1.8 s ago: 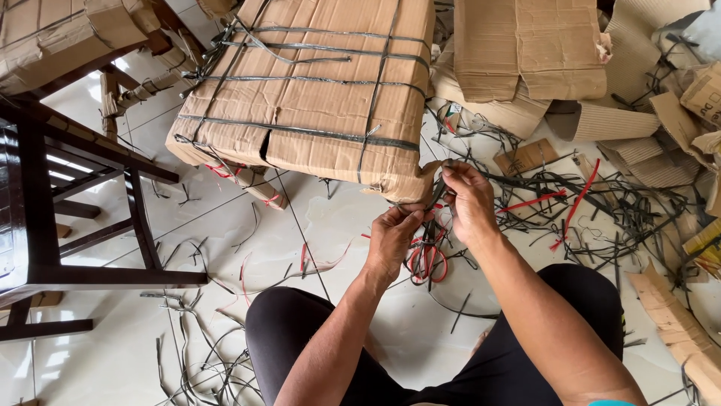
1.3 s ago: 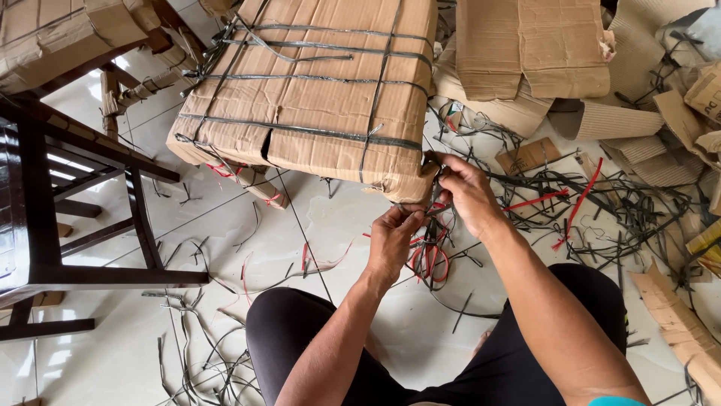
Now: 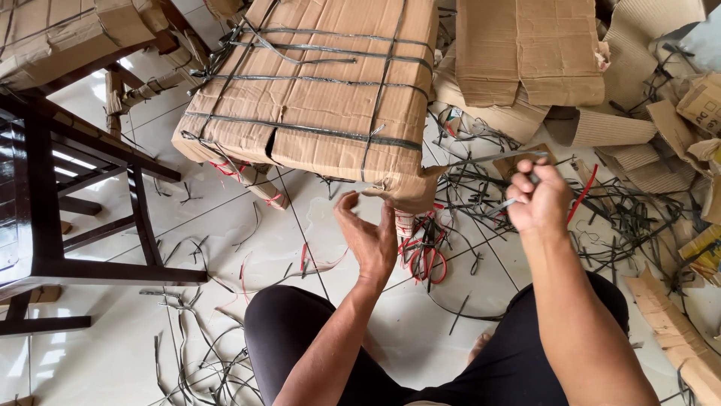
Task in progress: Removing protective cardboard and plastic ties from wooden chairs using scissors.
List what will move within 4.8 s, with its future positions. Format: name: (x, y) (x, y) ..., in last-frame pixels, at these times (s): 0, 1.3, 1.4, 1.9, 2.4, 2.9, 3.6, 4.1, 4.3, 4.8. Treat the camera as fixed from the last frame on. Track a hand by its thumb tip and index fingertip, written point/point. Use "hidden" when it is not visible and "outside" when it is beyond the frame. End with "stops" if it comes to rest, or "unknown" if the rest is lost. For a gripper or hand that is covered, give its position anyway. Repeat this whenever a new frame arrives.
long dark plastic tie: (520, 180) (456, 218) (457, 216) (429, 226) (427, 231) (420, 222) (407, 215) (415, 217) (415, 212) (418, 221)
left hand: (390, 203)/(356, 195) (387, 190)/(392, 194) (389, 194)/(378, 194) (419, 205)/(397, 195) (416, 204)/(396, 195) (416, 202)/(396, 196) (409, 220)/(395, 193) (403, 196)/(385, 189) (434, 200)/(394, 191) (424, 194)/(406, 197)
right hand: (536, 164)/(544, 159) (447, 194)/(445, 187) (451, 189)/(443, 182) (440, 170)/(438, 182) (431, 184)/(429, 181) (437, 182)/(428, 179) (397, 194)/(419, 173) (393, 197)/(404, 185) (395, 198)/(407, 189) (412, 195)/(416, 198)

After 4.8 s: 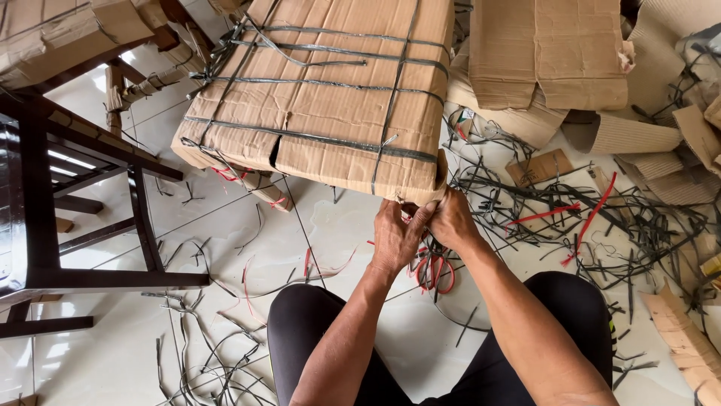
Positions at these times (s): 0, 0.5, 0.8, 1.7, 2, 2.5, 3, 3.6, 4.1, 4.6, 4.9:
long dark plastic tie: (427, 231) (422, 229) (422, 232) (464, 209) (443, 226) (443, 228) (441, 228) (441, 230) (371, 206) (449, 231) (448, 218)
left hand: (435, 205)/(415, 206) (428, 203)/(411, 213) (407, 207)/(413, 216) (387, 214)/(397, 214) (386, 204)/(395, 202) (403, 204)/(409, 194) (413, 199)/(417, 186) (406, 193)/(407, 179) (374, 204)/(381, 207) (444, 231)/(451, 224) (442, 215)/(447, 207)
right hand: (421, 202)/(424, 204) (413, 207)/(418, 198) (405, 218)/(419, 192) (472, 214)/(463, 205) (449, 203)/(433, 205) (432, 186)/(422, 196) (431, 186)/(421, 195) (432, 190)/(424, 198) (435, 194)/(427, 200) (452, 200)/(451, 203) (461, 219)/(454, 229)

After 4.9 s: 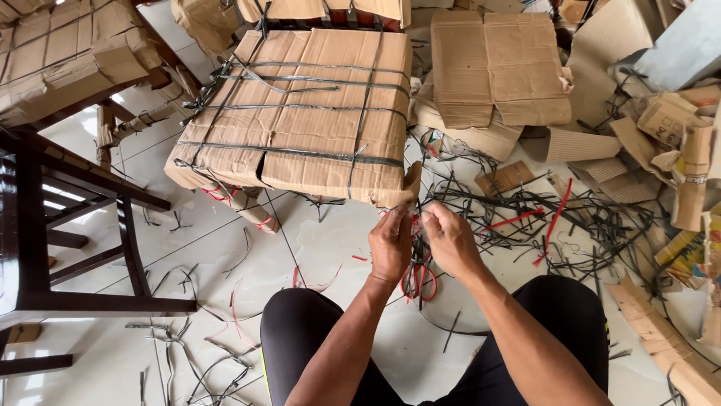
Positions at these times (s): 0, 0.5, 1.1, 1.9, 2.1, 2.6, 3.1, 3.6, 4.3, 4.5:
long dark plastic tie: (417, 214) (421, 210) (413, 234) (409, 252) (402, 264) (392, 252) (401, 239) (397, 238) (390, 228) (390, 223)
left hand: (411, 212)/(415, 204) (416, 208)/(421, 204) (416, 206)/(421, 204) (416, 209)/(419, 206) (414, 210)/(420, 211) (414, 213)/(419, 206) (408, 213)/(413, 209) (395, 214)/(394, 209) (390, 208)/(378, 206) (390, 210)/(380, 207)
right hand: (427, 215)/(423, 224) (414, 245)/(410, 255) (414, 259)/(408, 271) (404, 315)/(417, 320) (394, 332)/(417, 336) (384, 311)/(399, 316) (421, 222)/(418, 223) (414, 216)/(416, 206) (411, 217)/(407, 215) (401, 207)/(401, 211)

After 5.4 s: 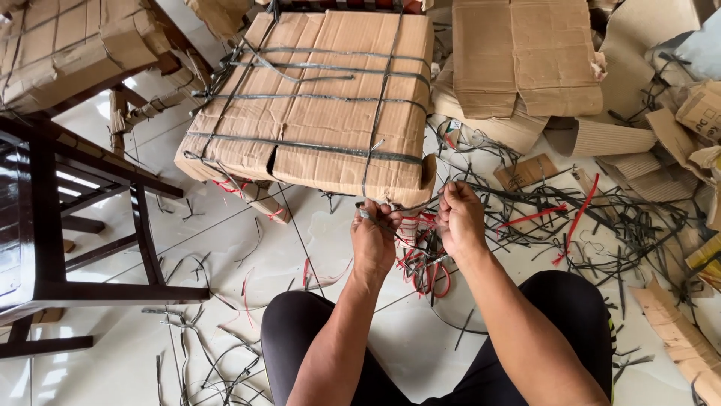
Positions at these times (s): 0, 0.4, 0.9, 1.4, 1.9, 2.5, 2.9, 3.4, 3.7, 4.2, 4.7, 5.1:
left hand: (367, 199)/(377, 207) (373, 197)/(386, 206) (370, 201)/(372, 206) (359, 214)/(387, 210) (398, 220)/(397, 217) (414, 220)/(413, 219) (397, 216)/(401, 208) (401, 222)/(393, 203) (405, 224)/(394, 207) (405, 225)/(394, 207) (392, 218)/(395, 219) (389, 220)/(390, 218)
right hand: (451, 181)/(445, 190) (408, 221)/(400, 233) (423, 207)/(426, 215) (457, 194)/(452, 202) (431, 232)/(425, 221) (418, 229)/(405, 210) (421, 239)/(405, 210) (409, 222)/(405, 207) (408, 215)/(410, 210) (411, 217)/(409, 219) (438, 194)/(435, 197) (452, 188)/(447, 198)

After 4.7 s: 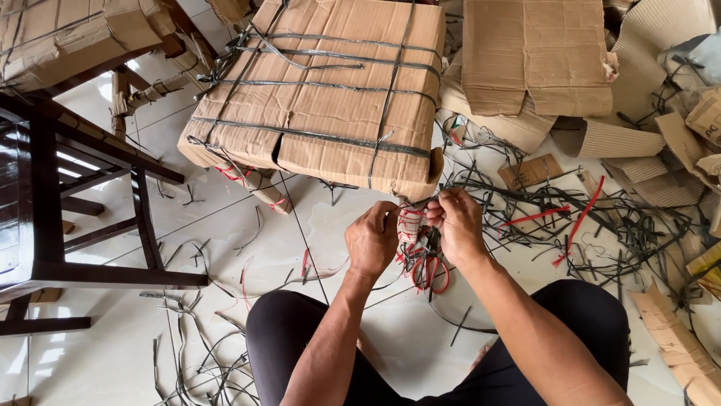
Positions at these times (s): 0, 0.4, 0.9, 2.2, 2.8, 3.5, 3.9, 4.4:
red-handled scissors: (429, 266) (429, 266) (427, 265) (490, 249) (468, 266) (459, 259) (477, 245) (536, 213)
long dark plastic tie: (415, 204) (417, 205) (392, 217) (401, 205) (401, 205) (426, 209) (414, 220) (400, 203)
left hand: (394, 213)/(397, 214) (391, 215)/(392, 213) (388, 250)/(385, 243) (478, 300)/(457, 251) (471, 316)/(467, 270) (451, 245)/(452, 245) (425, 242)/(426, 244) (410, 245)/(398, 230)
right hand: (442, 191)/(439, 194) (456, 186)/(450, 195) (426, 280)/(428, 264) (475, 258)/(485, 238) (459, 289)/(460, 262) (461, 285)/(464, 252) (474, 276)/(482, 243) (530, 259)/(525, 200)

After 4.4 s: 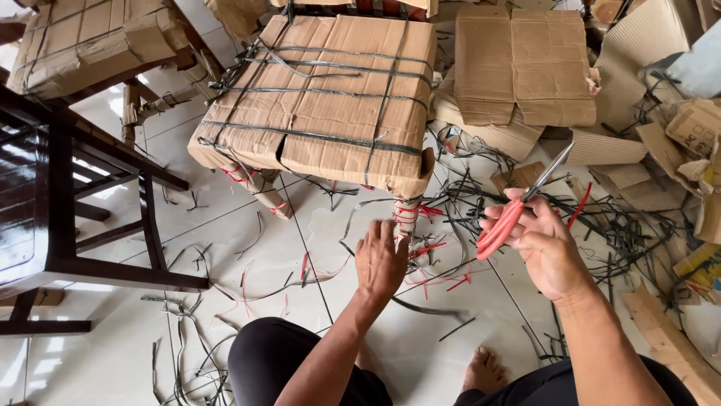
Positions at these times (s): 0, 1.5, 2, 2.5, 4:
red-handled scissors: (519, 204) (460, 248) (432, 231) (432, 241) (502, 286)
long dark plastic tie: (397, 202) (407, 206) (400, 213) (399, 220) (399, 204)
left hand: (406, 241)/(395, 226) (402, 223)/(405, 221) (402, 225)/(405, 223) (397, 238)/(398, 240) (318, 186)/(322, 182)
right hand: (515, 246)/(510, 193) (450, 257)/(440, 250) (427, 243)/(420, 234) (423, 253)/(423, 241) (477, 286)/(472, 275)

